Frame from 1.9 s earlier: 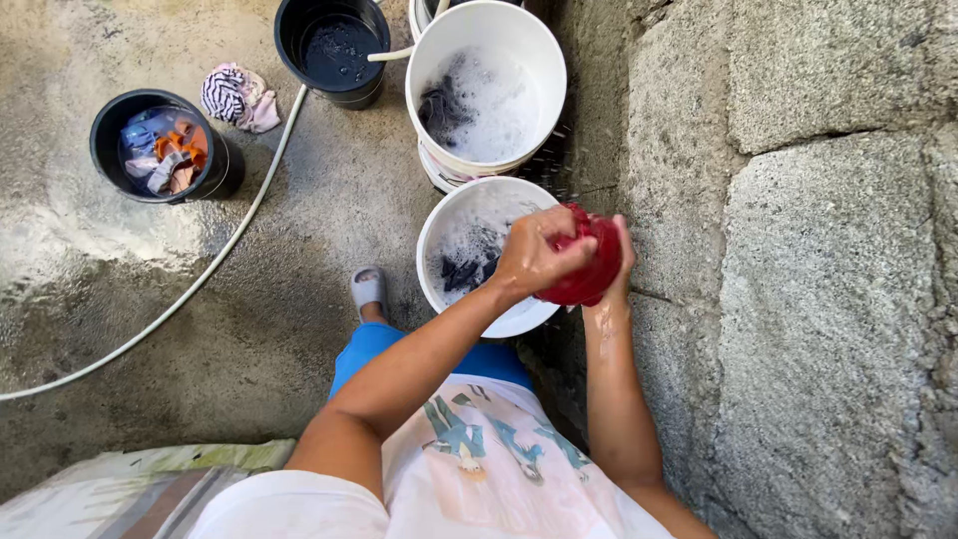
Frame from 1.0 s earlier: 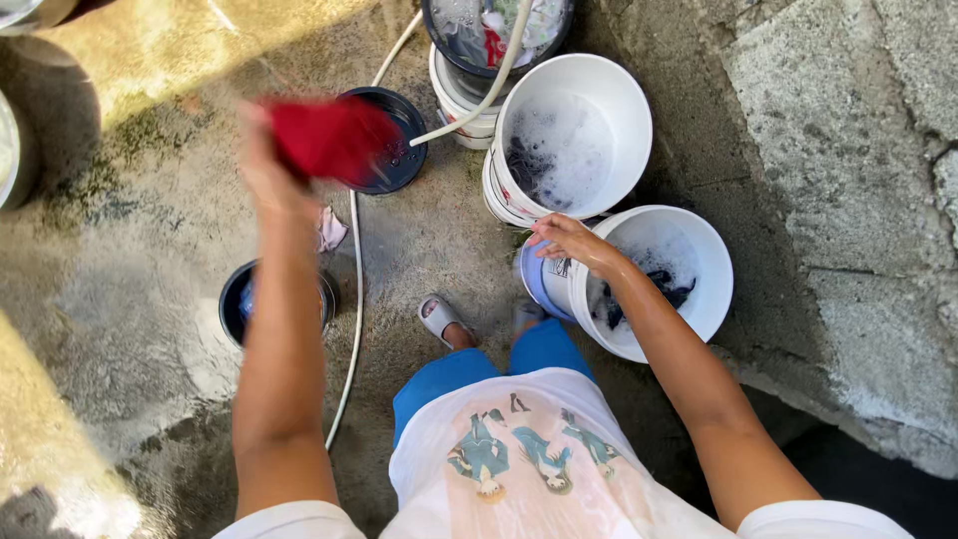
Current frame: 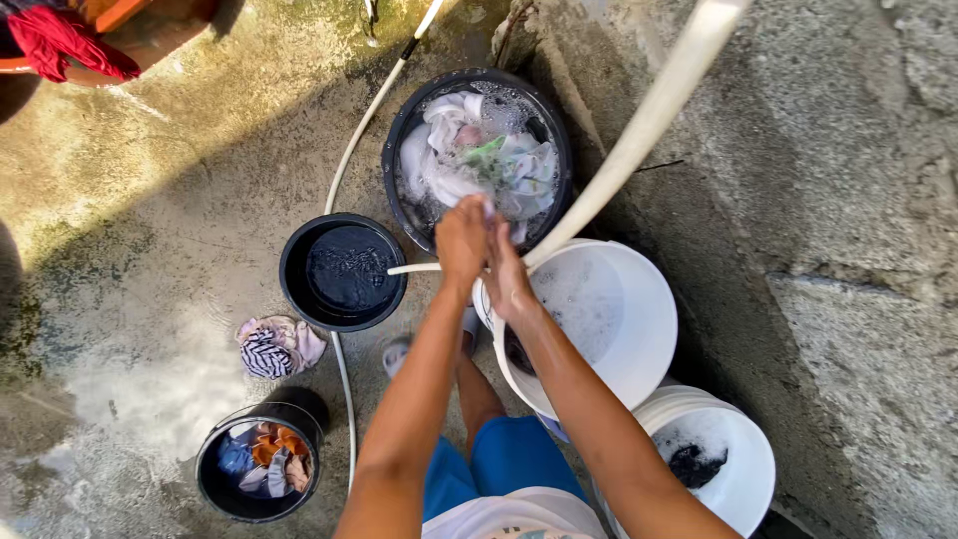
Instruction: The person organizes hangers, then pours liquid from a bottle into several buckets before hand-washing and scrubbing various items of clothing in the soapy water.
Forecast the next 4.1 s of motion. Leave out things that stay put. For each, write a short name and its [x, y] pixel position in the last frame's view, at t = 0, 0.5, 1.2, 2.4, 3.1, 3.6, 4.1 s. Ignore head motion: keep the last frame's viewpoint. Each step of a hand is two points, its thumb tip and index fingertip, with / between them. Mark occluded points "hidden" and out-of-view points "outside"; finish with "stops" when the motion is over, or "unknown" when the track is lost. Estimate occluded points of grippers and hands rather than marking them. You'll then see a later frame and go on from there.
white and green garment with colorful print: [501, 157] [501, 157] [501, 157] [501, 157] [501, 157] [469, 192] [471, 199]
plain white garment: [442, 168] [437, 203] [420, 166] [444, 115] stops
left hand: [482, 220]/[474, 216] [546, 236]/[512, 231] [467, 228]/[465, 225] [437, 241]/[461, 221] [501, 199]/[507, 187] [455, 208]/[451, 209] [539, 265]/[534, 255]
right hand: [504, 225]/[488, 214] [510, 234]/[480, 230] [506, 229]/[519, 221] [439, 265]/[444, 240] [481, 258]/[507, 232] [499, 247]/[505, 235] [500, 182]/[471, 172]

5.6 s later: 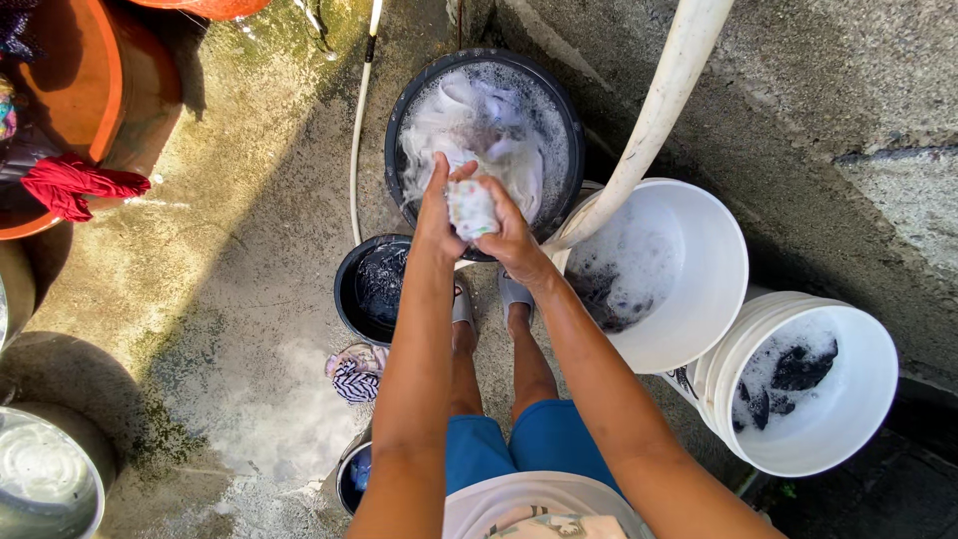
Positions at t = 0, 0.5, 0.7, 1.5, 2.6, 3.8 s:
white and green garment with colorful print: [473, 207] [500, 198] [494, 172] [449, 145] [487, 170] outside
white pants with blue print: hidden hidden hidden hidden [494, 87] [483, 122]
left hand: [443, 156]/[482, 168] [510, 237]/[515, 201] [519, 223]/[498, 216] [395, 167]/[364, 154] [492, 162]/[497, 167] [274, 156]/[250, 133]
right hand: [469, 224]/[476, 177] [474, 193]/[477, 173] [476, 156]/[470, 138] [549, 165]/[545, 148] [508, 154]/[511, 149] [500, 112]/[499, 115]

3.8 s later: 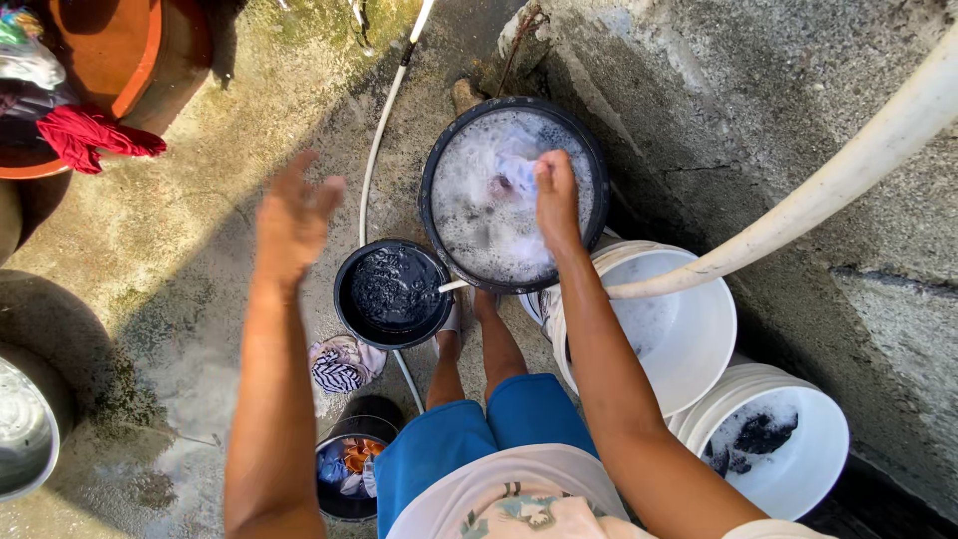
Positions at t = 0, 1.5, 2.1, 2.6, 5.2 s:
white pants with blue print: [519, 171] [493, 220] [492, 209] [504, 282] [506, 316]
left hand: [330, 185]/[305, 154] [495, 207]/[496, 194] [487, 232]/[488, 214] [510, 244]/[502, 230] [254, 150]/[271, 106]
right hand: [537, 165]/[535, 166] [546, 239]/[551, 215] [527, 244]/[518, 216] [753, 330]/[729, 323] [787, 298]/[773, 285]

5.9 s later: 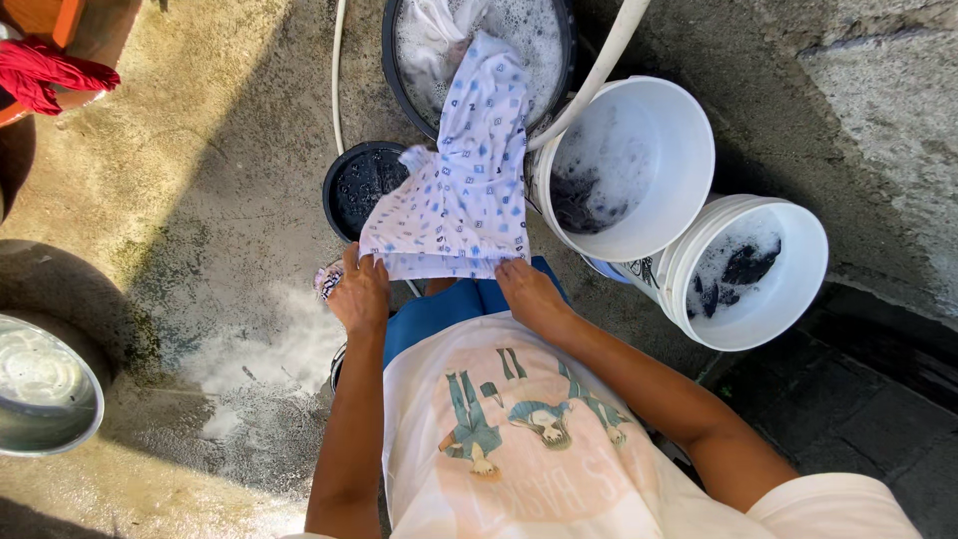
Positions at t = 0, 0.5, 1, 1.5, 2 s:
white pants with blue print: [457, 187] [463, 166] [489, 152] [449, 43] [425, 56]
white water hose: [599, 72] [599, 72] [599, 72] [599, 72] outside
left hand: [379, 264]/[369, 260] [368, 212]/[368, 178] [442, 246]/[443, 229] [481, 147]/[467, 113] [417, 239]/[404, 223]
right hand: [514, 290]/[501, 268] [540, 207]/[545, 177] [540, 257]/[546, 225] [488, 96]/[483, 56] [583, 31]/outside

